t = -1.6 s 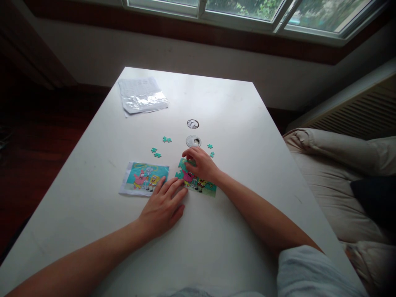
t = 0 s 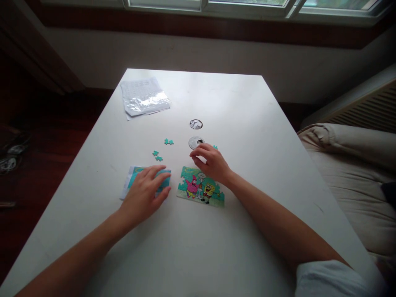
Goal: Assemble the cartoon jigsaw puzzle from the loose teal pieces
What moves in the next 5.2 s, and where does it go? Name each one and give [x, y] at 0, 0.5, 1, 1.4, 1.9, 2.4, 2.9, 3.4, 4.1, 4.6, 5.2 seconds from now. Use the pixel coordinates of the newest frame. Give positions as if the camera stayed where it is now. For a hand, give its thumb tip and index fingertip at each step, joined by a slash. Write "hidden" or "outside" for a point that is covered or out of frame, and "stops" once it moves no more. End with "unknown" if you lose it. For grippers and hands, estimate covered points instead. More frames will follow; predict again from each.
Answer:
cartoon reference picture: [145, 181] [145, 181] [157, 200] [155, 194] [157, 197] [156, 199] [159, 196] stops
teal puzzle piece: [155, 153] [156, 152] [162, 156] [167, 159] [172, 168] hidden hidden hidden hidden hidden hidden
teal puzzle piece: [159, 159] [159, 159] [181, 164] [181, 165] [181, 165] [179, 162] hidden hidden hidden hidden hidden
teal puzzle piece: [166, 142] [166, 142] [184, 152] [183, 152] [183, 152] [184, 150] [179, 151] stops
teal puzzle piece: [171, 143] [171, 143] [190, 151] stops
teal puzzle piece: [215, 148] [215, 148] [211, 156] [211, 156] [206, 160] stops
teal puzzle piece: [217, 157] [217, 157] [210, 162] [210, 162] [207, 165] [207, 165] [205, 163] stops
left hand: [168, 187]/[172, 177] [162, 152]/[165, 140] [179, 159]/[182, 144] [163, 150]/[169, 149] [174, 158]/[181, 148] [178, 164]/[185, 153] [175, 155]/[181, 151] [182, 172]/[186, 174] [184, 174]/[189, 174] [183, 174]/[193, 169] [183, 172]/[193, 169]
right hand: [195, 156]/[192, 158] [224, 150]/[219, 147] [214, 158]/[207, 153] [216, 157]/[211, 154] [212, 161]/[210, 160] [213, 160]/[209, 156] [210, 162]/[207, 158] stops

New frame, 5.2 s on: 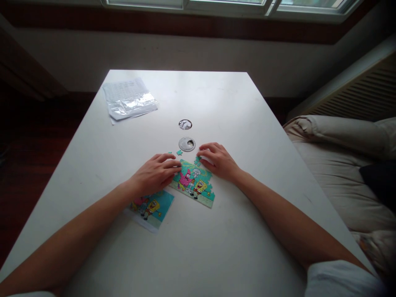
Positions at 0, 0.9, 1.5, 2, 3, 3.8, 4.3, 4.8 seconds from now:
cartoon reference picture: [148, 208] [148, 208] [148, 208] [148, 208] [148, 208] [148, 208] [147, 207] [140, 203]
teal puzzle piece: hidden [161, 159] [160, 159] [168, 162] [172, 165] hidden hidden hidden
left hand: [174, 175]/[184, 171] [159, 155]/[163, 155] [160, 160]/[164, 157] [168, 161]/[169, 161] [173, 164]/[175, 164] [171, 173]/[177, 173] [176, 178]/[177, 176] [181, 191]/[179, 188]

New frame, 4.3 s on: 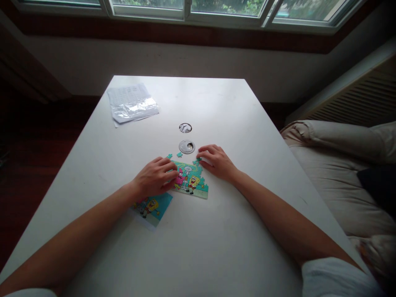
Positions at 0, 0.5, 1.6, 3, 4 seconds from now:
partly assembled cartoon jigsaw puzzle: [187, 179] [186, 186] [185, 187] [184, 181] [181, 184]
cartoon reference picture: [149, 205] [143, 202] [139, 201] [135, 198] [135, 198]
left hand: [176, 179]/[178, 178] [181, 191]/[179, 189] [186, 213]/[196, 194] [186, 211]/[195, 191] [185, 211]/[193, 195]
right hand: [201, 161]/[197, 159] [200, 164]/[200, 161] [193, 160]/[189, 158] [176, 158]/[172, 155] [174, 161]/[174, 160]

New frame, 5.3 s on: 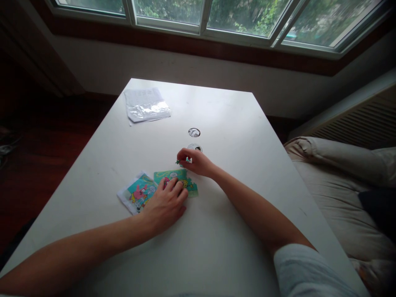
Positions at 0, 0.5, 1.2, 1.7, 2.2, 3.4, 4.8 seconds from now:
cartoon reference picture: [139, 194] [134, 191] stops
teal puzzle piece: [178, 163] [183, 169] [182, 169] [183, 170] stops
left hand: [184, 206]/[186, 193] [181, 198]/[183, 189] [181, 199]/[182, 189] [182, 198]/[184, 184] stops
right hand: [181, 163]/[178, 162] [187, 167]/[184, 167] [184, 167]/[182, 169] [185, 168]/[182, 168] [184, 170]/[184, 169] [187, 173]/[185, 168] [187, 176]/[187, 172]

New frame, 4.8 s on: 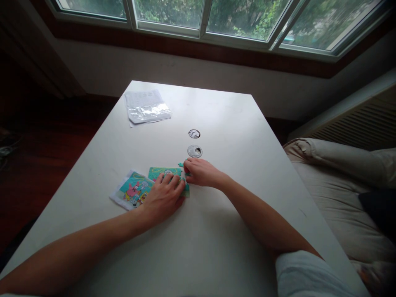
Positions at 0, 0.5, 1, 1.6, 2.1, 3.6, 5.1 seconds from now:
right hand: [187, 177]/[188, 173] [185, 173]/[184, 169] [184, 172]/[182, 169] [184, 173]/[182, 170] [183, 171]/[182, 169] [184, 171]/[180, 164] [210, 155]/[204, 155]

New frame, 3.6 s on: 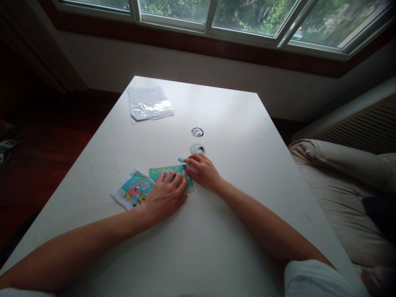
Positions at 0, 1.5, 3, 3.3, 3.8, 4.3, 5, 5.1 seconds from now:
teal puzzle piece: hidden [209, 162] [209, 161] [210, 161] [207, 158] [205, 157] [194, 164] [192, 164]
right hand: [186, 170]/[182, 163] [213, 155]/[207, 154] [213, 163]/[208, 161] [213, 164]/[209, 161] [210, 160]/[206, 158] [208, 159]/[204, 158] [195, 169]/[193, 165] [195, 169]/[192, 166]

